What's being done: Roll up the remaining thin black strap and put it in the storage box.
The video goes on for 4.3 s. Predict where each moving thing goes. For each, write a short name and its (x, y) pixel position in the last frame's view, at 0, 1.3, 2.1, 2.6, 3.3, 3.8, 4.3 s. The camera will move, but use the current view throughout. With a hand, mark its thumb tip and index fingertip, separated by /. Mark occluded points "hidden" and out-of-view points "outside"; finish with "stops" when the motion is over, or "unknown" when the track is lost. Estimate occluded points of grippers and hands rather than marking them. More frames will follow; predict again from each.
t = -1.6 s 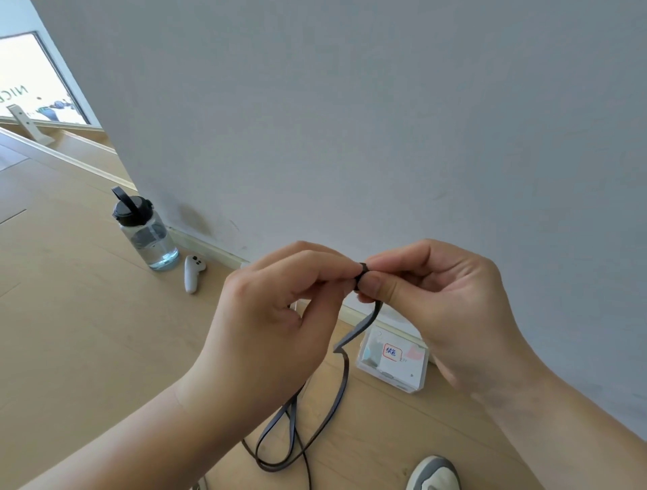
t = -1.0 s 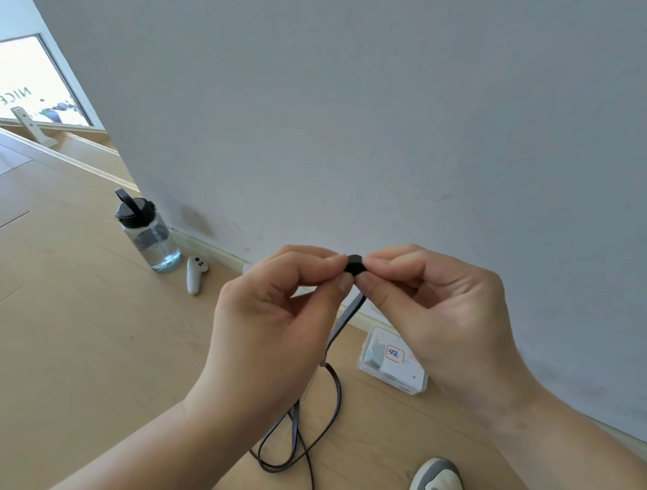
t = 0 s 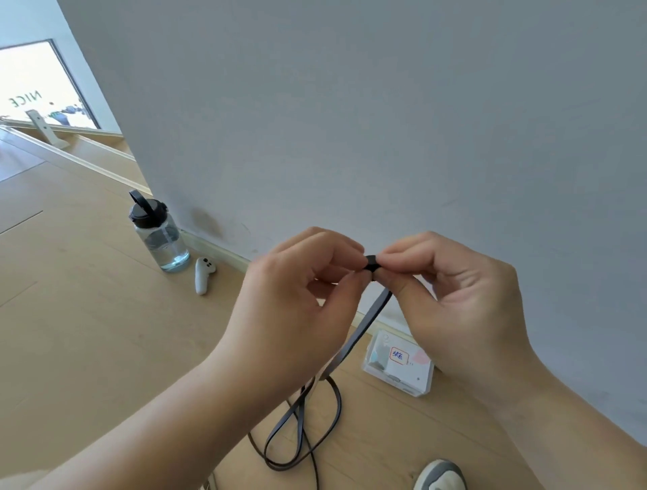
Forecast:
thin black strap: (372, 266) (367, 274) (343, 257) (348, 272) (358, 262) (362, 267) (366, 293)
left hand: (362, 278)/(367, 269) (359, 289)/(355, 275) (336, 275)/(329, 260) (338, 280)/(339, 263) (339, 277)/(341, 267) (353, 284)/(338, 263) (350, 286)/(363, 261)
right hand: (380, 273)/(380, 267) (383, 282)/(383, 275) (357, 277)/(363, 259) (361, 281)/(364, 267) (373, 282)/(375, 254) (378, 278)/(382, 259) (381, 281)/(368, 276)

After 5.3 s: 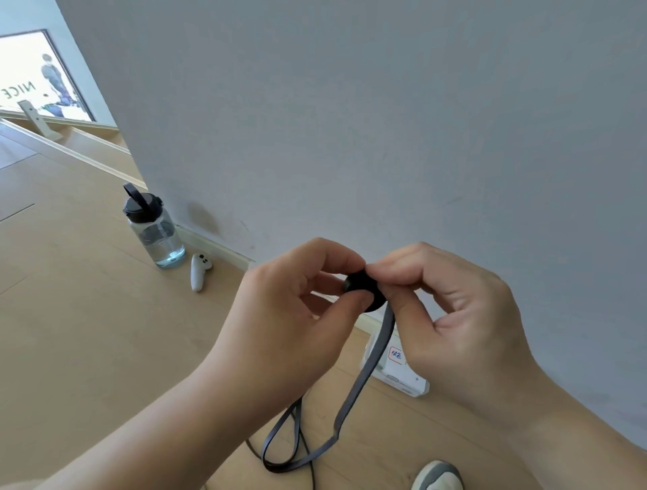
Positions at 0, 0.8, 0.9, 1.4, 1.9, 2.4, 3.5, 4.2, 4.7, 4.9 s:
thin black strap: (365, 290) (366, 271) (366, 272) (365, 268) (371, 275) (370, 277) (364, 256) (371, 277) (372, 270) (375, 287)
left hand: (363, 296)/(369, 275) (346, 282)/(346, 273) (350, 281)/(350, 271) (357, 279)/(357, 258) (360, 277)/(357, 252) (354, 278)/(371, 246) (338, 268)/(345, 260) (349, 277)/(360, 263) (352, 280)/(361, 251) (352, 281)/(366, 243)
right hand: (387, 282)/(371, 278) (381, 278)/(382, 253) (381, 279)/(377, 258) (382, 282)/(388, 260) (389, 275)/(390, 251) (391, 274)/(395, 260) (393, 276)/(396, 251) (388, 278)/(389, 268) (394, 274)/(389, 254) (392, 271)/(377, 267)

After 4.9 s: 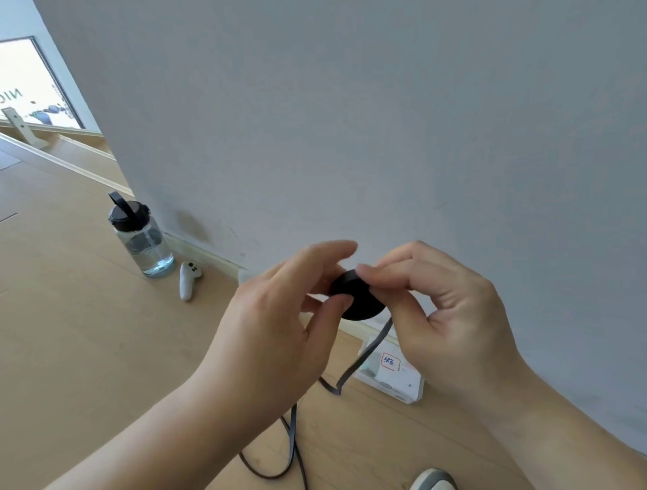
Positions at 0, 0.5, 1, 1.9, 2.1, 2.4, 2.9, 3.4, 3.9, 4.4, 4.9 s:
thin black strap: (359, 296) (361, 293) (361, 289) (355, 282) (360, 292) (354, 300) (361, 295) (357, 283) (352, 293) (356, 298) (357, 298)
left hand: (336, 291)/(349, 251) (339, 289)/(341, 264) (340, 293)/(341, 283) (336, 286)/(341, 255) (342, 290)/(352, 261) (333, 295)/(359, 264) (339, 287)/(342, 279) (336, 288)/(345, 262) (321, 280)/(347, 254) (334, 290)/(353, 264) (339, 293)/(360, 262)
right hand: (377, 279)/(361, 276) (382, 279)/(365, 274) (381, 277)/(367, 277) (376, 284)/(375, 264) (375, 288)/(372, 284) (373, 294)/(364, 291) (378, 283)/(369, 272) (377, 279)/(375, 264) (371, 281)/(372, 260) (374, 285)/(364, 276) (385, 280)/(368, 282)

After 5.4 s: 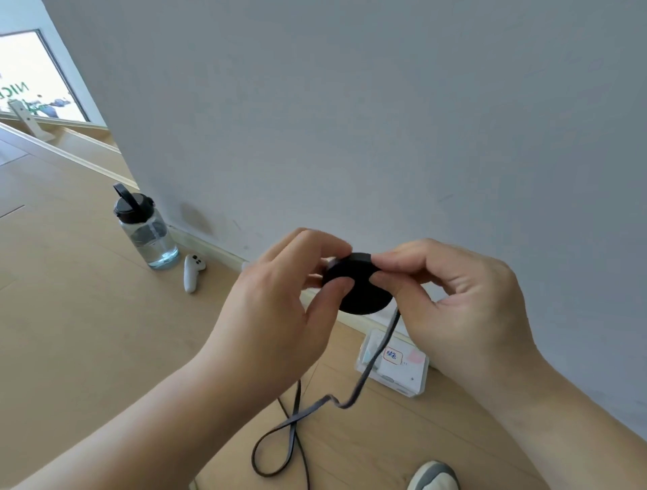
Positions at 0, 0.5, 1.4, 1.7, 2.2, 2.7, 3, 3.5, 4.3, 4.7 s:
thin black strap: (360, 284) (363, 279) (361, 285) (367, 283) (366, 273) (360, 270) (362, 295) (360, 286) (362, 294) (353, 280)
left hand: (339, 276)/(346, 254) (337, 274)/(338, 263) (328, 276)/(352, 251) (343, 279)/(348, 249) (340, 274)/(343, 248) (333, 273)/(334, 245) (333, 278)/(358, 252) (337, 279)/(347, 251) (339, 280)/(357, 267) (327, 262)/(338, 241)
right hand: (382, 273)/(373, 266) (389, 267)/(377, 256) (384, 267)/(376, 252) (389, 269)/(378, 258) (388, 264)/(393, 243) (385, 265)/(391, 242) (379, 276)/(374, 262) (388, 271)/(371, 266) (381, 273)/(377, 266) (374, 271)/(376, 247)

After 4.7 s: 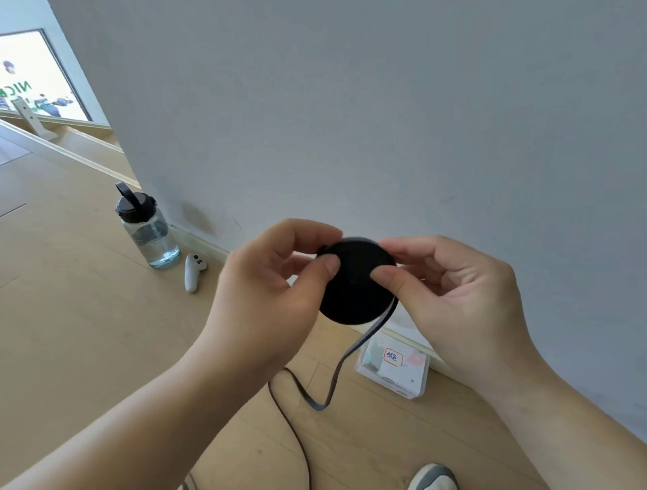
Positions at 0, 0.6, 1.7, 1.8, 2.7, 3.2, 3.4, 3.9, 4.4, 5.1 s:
thin black strap: (356, 281) (366, 293) (362, 302) (361, 292) (376, 285) (350, 261) (360, 284) (368, 283) (378, 269) (370, 268)
left hand: (330, 262)/(341, 241) (345, 283)/(357, 266) (341, 289)/(361, 256) (332, 278)/(357, 249) (343, 273)/(352, 257) (322, 253)/(329, 223) (343, 273)/(343, 239) (346, 269)/(350, 258) (355, 257)/(363, 240) (342, 261)/(344, 238)
right hand: (377, 272)/(380, 247) (392, 275)/(385, 269) (377, 284)/(372, 274) (377, 274)/(382, 255) (399, 266)/(384, 256) (395, 260)/(395, 241) (398, 264)/(384, 263) (388, 267)/(394, 250) (403, 259)/(409, 235) (412, 263)/(406, 236)

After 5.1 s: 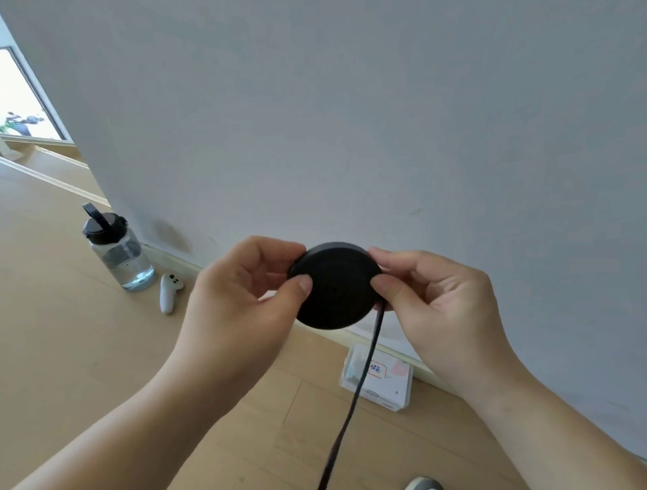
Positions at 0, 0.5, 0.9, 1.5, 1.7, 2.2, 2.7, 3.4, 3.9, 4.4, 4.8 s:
thin black strap: (335, 286) (329, 286) (331, 304) (336, 306) (334, 289) (337, 289) (336, 292) (329, 292) (330, 288) (336, 310) (341, 310)
left hand: (307, 279)/(306, 256) (301, 277)/(302, 253) (304, 282)/(319, 263) (305, 283)/(329, 260) (301, 275)/(310, 243) (307, 280)/(311, 251) (309, 280)/(314, 259) (304, 280)/(306, 252) (304, 276)/(310, 250) (316, 292)/(333, 274) (315, 289)/(325, 270)
right hand: (377, 278)/(367, 252) (360, 278)/(358, 248) (354, 288)/(352, 263) (362, 289)/(358, 267) (368, 281)/(364, 258) (371, 280)/(364, 247) (368, 283)/(369, 254) (375, 277)/(364, 261) (364, 275)/(361, 244) (362, 290)/(359, 271) (370, 284)/(353, 273)

